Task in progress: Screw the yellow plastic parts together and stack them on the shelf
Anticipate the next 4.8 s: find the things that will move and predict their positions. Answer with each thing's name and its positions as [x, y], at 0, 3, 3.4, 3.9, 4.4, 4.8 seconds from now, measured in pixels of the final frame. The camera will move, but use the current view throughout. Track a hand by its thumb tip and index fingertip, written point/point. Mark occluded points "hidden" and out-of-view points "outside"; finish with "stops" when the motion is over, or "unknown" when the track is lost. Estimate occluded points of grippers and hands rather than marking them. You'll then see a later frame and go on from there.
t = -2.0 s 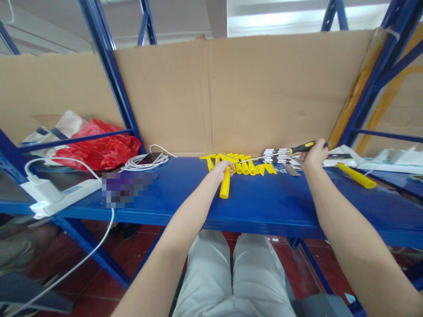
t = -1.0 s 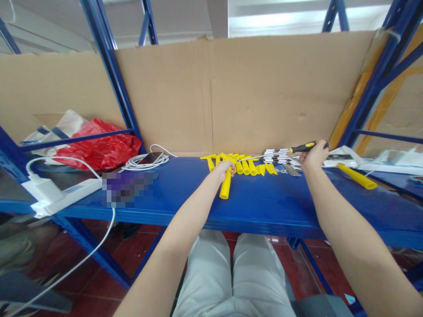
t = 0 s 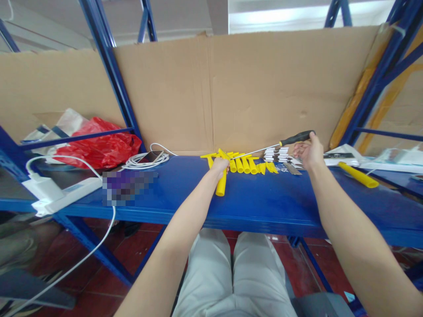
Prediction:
right hand: [311, 134]/[302, 137] [306, 132]/[307, 144] [303, 137]/[303, 144] [306, 135]/[308, 144] stops

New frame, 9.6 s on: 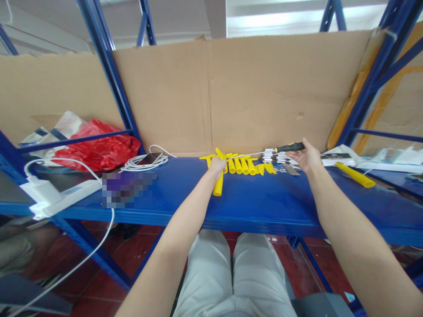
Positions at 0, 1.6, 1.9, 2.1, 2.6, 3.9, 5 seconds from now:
black and yellow screwdriver: [278, 150] [262, 163] [250, 173] stops
yellow T-shaped plastic scraper handle: [220, 174] [221, 174] [221, 173] [225, 171] [234, 171] [235, 171] [237, 168]
left hand: [225, 164]/[227, 161] [227, 164]/[227, 160] [228, 163]/[230, 158] [231, 166]/[233, 154] [235, 174]/[245, 165] [238, 175]/[247, 166] [239, 170]/[246, 162]
right hand: [300, 134]/[301, 143] [272, 157]/[275, 155] [259, 176]/[261, 170] [259, 179]/[261, 172] [268, 166]/[268, 168] [276, 172]/[275, 173] [255, 160]/[255, 162]

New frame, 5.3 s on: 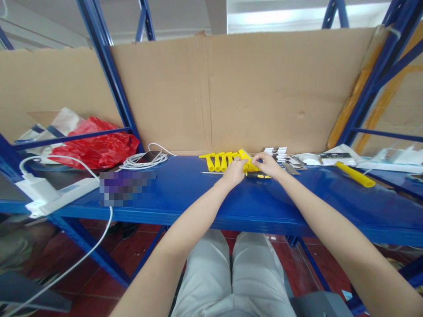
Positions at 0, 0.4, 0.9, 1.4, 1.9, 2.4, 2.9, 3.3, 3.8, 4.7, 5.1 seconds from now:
yellow T-shaped plastic scraper handle: [237, 166] [237, 167] [236, 166] [236, 169] [237, 172] [238, 173] [239, 173] [240, 173] [240, 174] stops
left hand: [239, 169]/[248, 160] [240, 169]/[250, 160] [238, 166]/[246, 157] [238, 171]/[251, 157] [242, 172]/[245, 150] [244, 170]/[239, 152] [246, 170]/[241, 152] [247, 170]/[244, 154] [249, 172]/[246, 153] [251, 175]/[253, 155] [252, 175]/[253, 155]
right hand: [253, 162]/[253, 164] [252, 161]/[254, 162] [249, 158]/[252, 162] [251, 156]/[255, 161] [275, 159]/[272, 162] [284, 169]/[282, 170] [283, 168]/[280, 171] [281, 169]/[278, 170] [274, 160]/[271, 163] [253, 155]/[255, 159] [252, 155]/[256, 157]

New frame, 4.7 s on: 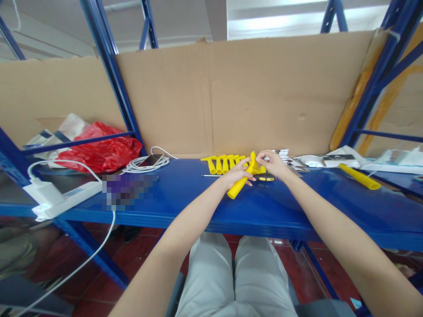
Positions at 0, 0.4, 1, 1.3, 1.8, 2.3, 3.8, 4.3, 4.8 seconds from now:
black and yellow screwdriver: [251, 177] [251, 177] [251, 177] [250, 177] [258, 160] [291, 155] [297, 152] stops
yellow T-shaped plastic scraper handle: [245, 178] [244, 178] [241, 172] [234, 171] [234, 171] [234, 173] [235, 177] stops
left hand: [253, 177]/[254, 157] [253, 178]/[254, 157] [251, 166]/[245, 149] [240, 166]/[233, 151] [242, 163]/[231, 150] [244, 165]/[235, 153] [247, 168]/[238, 156] stops
right hand: [254, 157]/[256, 161] [253, 158]/[257, 159] [251, 160]/[257, 153] [263, 182]/[263, 175] [270, 148]/[274, 154] [316, 137]/[319, 143] [326, 143]/[326, 149] stops

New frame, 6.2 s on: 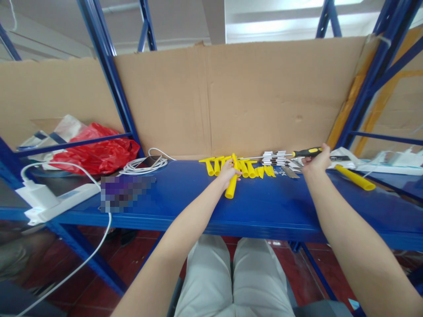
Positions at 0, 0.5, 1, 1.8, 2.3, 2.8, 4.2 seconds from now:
black and yellow screwdriver: [293, 154] [292, 154] [292, 155] [292, 154] [293, 154] hidden [274, 147]
yellow T-shaped plastic scraper handle: [233, 178] [233, 178] [234, 177] [234, 177] [234, 177] [230, 176] [224, 173]
left hand: [247, 171]/[236, 156] [247, 171]/[235, 156] [244, 171]/[236, 157] [243, 167]/[236, 156] [244, 168]/[238, 156] [240, 168]/[233, 153] [230, 163]/[221, 150]

